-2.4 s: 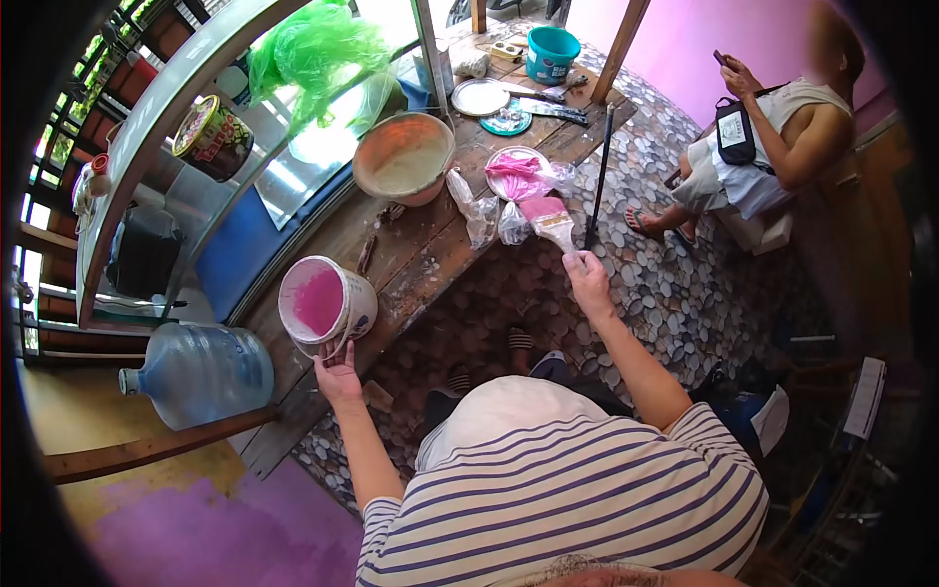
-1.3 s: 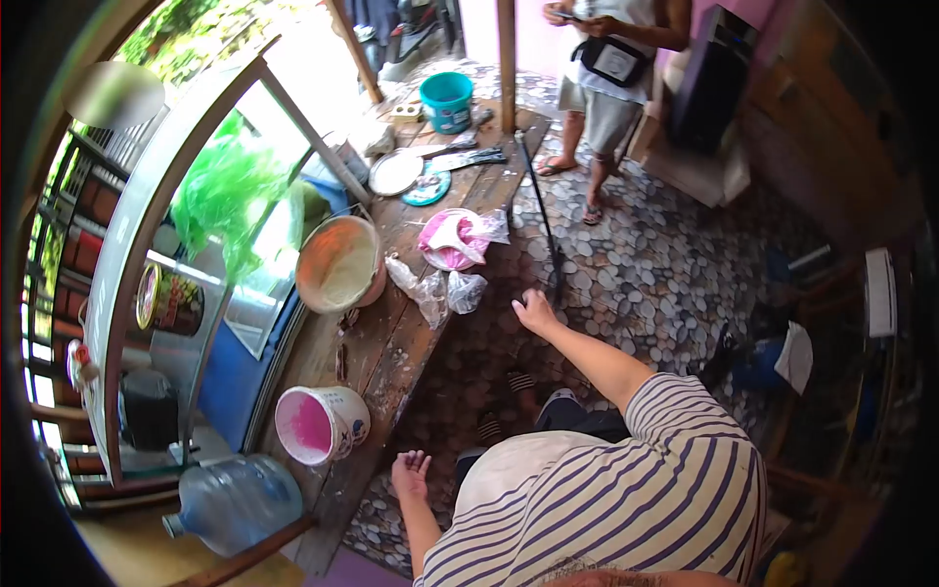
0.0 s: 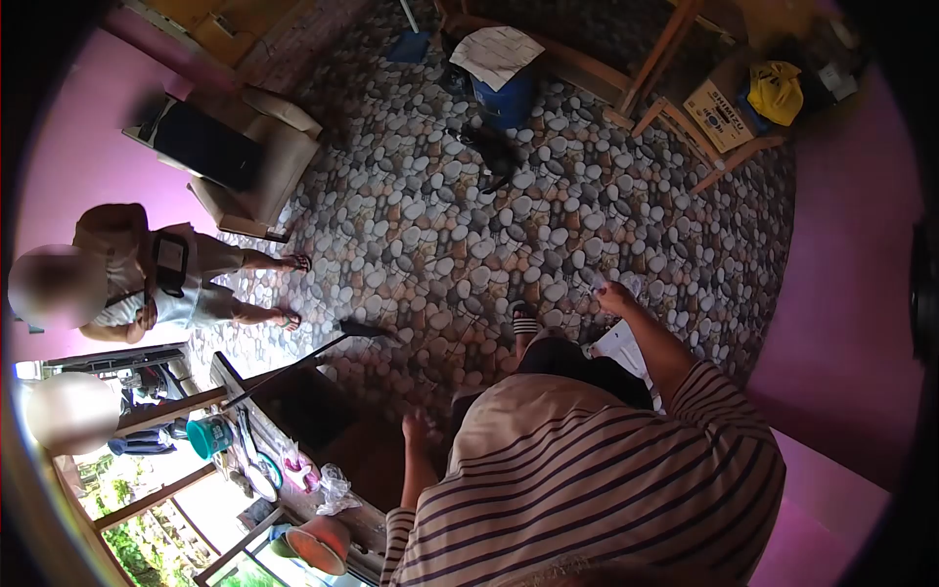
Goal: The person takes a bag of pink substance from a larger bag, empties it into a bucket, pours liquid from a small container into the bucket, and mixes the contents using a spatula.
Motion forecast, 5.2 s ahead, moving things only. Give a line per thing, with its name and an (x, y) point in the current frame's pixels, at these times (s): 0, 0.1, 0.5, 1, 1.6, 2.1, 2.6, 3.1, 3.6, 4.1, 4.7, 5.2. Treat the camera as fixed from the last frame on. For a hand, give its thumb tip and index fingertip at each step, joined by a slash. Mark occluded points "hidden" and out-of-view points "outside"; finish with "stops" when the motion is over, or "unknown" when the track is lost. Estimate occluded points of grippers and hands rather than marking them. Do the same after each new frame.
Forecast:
black plastic bag: (453, 81) (453, 81) (453, 81) (453, 81) (453, 81) (453, 81) (453, 81) (461, 67) (446, 70) (417, 68) (405, 109) (449, 228)
left hand: (419, 406)/(420, 411) (411, 374)/(414, 380) (397, 322)/(401, 327) (358, 185)/(361, 194) (374, 95)/(372, 100) (412, 63)/(409, 67) (447, 42)/(441, 49) (457, 37)/(459, 40) (440, 28)/(442, 30) (414, 20)/(419, 23) (396, 65)/(401, 70) (424, 190)/(421, 194)
right hand: (591, 292)/(598, 298) (603, 283)/(610, 288) (612, 299)/(617, 308) (566, 227)/(568, 238) (480, 115)/(487, 122) (473, 110)/(475, 118) (420, 141)/(419, 149) (414, 148)/(411, 153) (409, 131)/(406, 138) (365, 139)/(361, 146) (362, 194)/(360, 199) (326, 281)/(326, 283)

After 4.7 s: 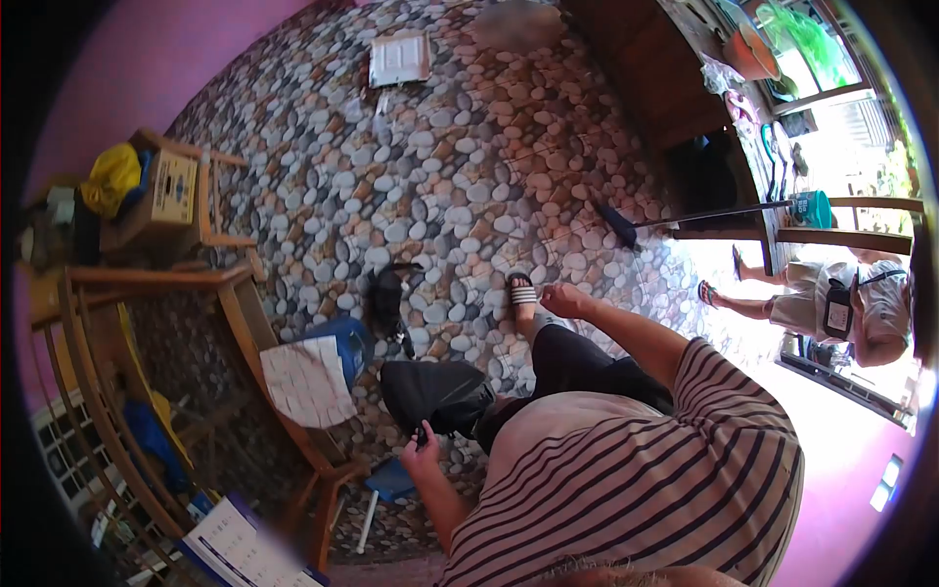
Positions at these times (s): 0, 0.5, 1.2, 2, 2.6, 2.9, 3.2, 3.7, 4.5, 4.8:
black plastic bag: (436, 396) (510, 189) (597, 24) (614, 24) (606, 43) (603, 44) (606, 40) (603, 47) stops
left hand: (409, 436)/(407, 426) (476, 214)/(482, 212) (584, 13)/(584, 14) (631, 48)/(619, 44) (615, 67)/(611, 67) (579, 62)/(573, 55) (581, 57)/(580, 41) (580, 35)/(579, 32) (590, 41)/(588, 35) (593, 40)/(589, 33)
right hand: (543, 300)/(548, 299) (636, 216)/(636, 220) (679, 136)/(679, 144) (667, 116)/(666, 125) (638, 91)/(638, 99) (622, 53)/(624, 55) (595, 59)/(596, 54) (594, 72)/(599, 74) (580, 92)/(580, 95) (578, 84)/(576, 86)

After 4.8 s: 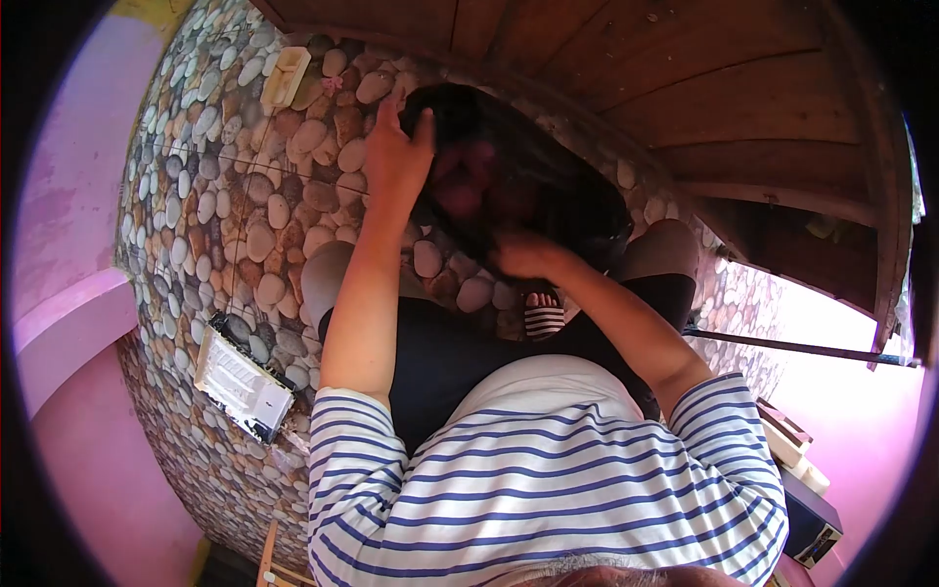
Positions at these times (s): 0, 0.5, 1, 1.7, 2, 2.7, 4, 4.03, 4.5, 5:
left hand: (427, 113)/(398, 92) (430, 113)/(411, 92) (433, 106)/(417, 86) (427, 86)/(408, 66) (399, 63)/(375, 40) (329, 159)/(357, 172) unknown
right hand: (495, 256)/(488, 239) (495, 188)/(498, 156) (538, 158)/(543, 130) (574, 162)/(574, 155) (593, 141)/(586, 151) unknown

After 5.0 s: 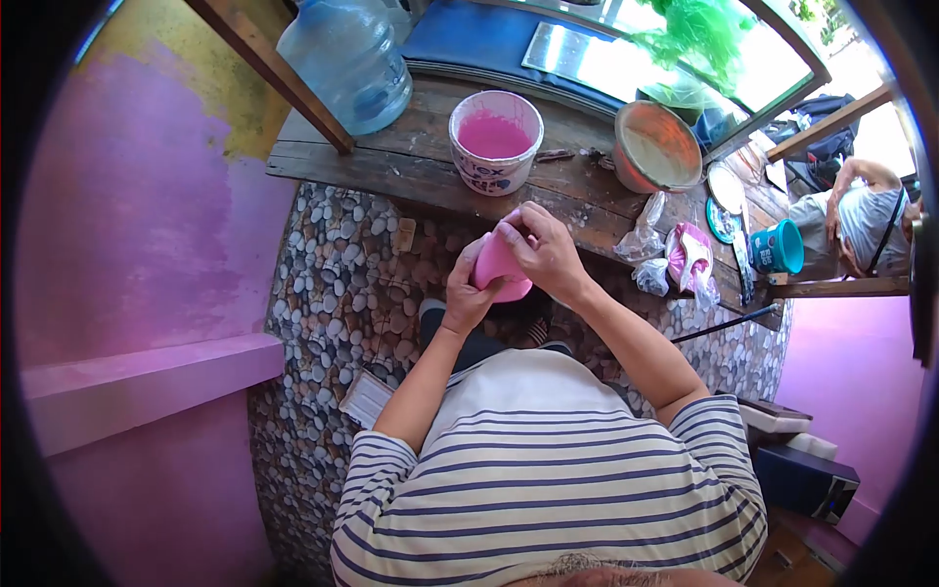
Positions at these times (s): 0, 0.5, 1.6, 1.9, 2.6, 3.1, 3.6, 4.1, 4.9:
knotted clear bag of pink paint: (502, 264) (527, 225) (541, 204) (545, 204) (546, 206) (547, 209) (548, 203) stops
left hand: (508, 276)/(490, 238) (525, 214)/(526, 206) (544, 184)/(543, 183) stops
right hand: (503, 231)/(508, 229) (535, 207)/(539, 205) (552, 188)/(556, 186) (558, 190)/(561, 186) (551, 195)/(557, 190) (551, 195)/(555, 189) (554, 187)/(559, 185) stops

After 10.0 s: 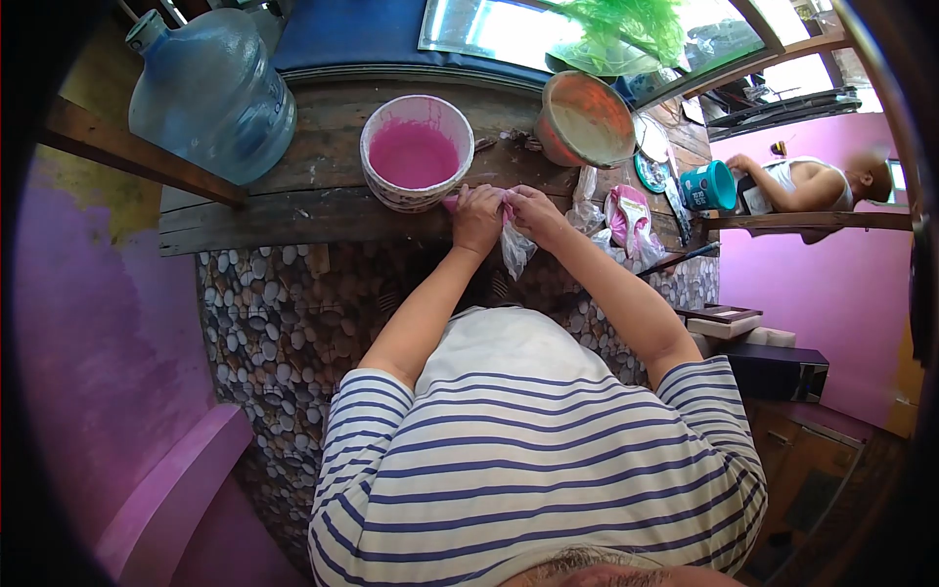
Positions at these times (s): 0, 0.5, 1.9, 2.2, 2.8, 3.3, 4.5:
knotted clear bag of pink paint: (500, 208) (503, 207) (544, 201) (592, 183) (541, 149) (488, 152) (477, 140)
left hand: (505, 203)/(504, 194) (507, 202)/(507, 193) (546, 194)/(549, 182) (597, 167)/(602, 156) (550, 130)/(492, 95) (496, 126)/(471, 127) (453, 121)/(474, 129)
right hand: (505, 192)/(503, 197) (510, 195)/(510, 204) (520, 236)/(545, 162) (615, 186)/(557, 136) (585, 124)/(520, 115) (508, 117)/(484, 134) (478, 133)/(483, 129)

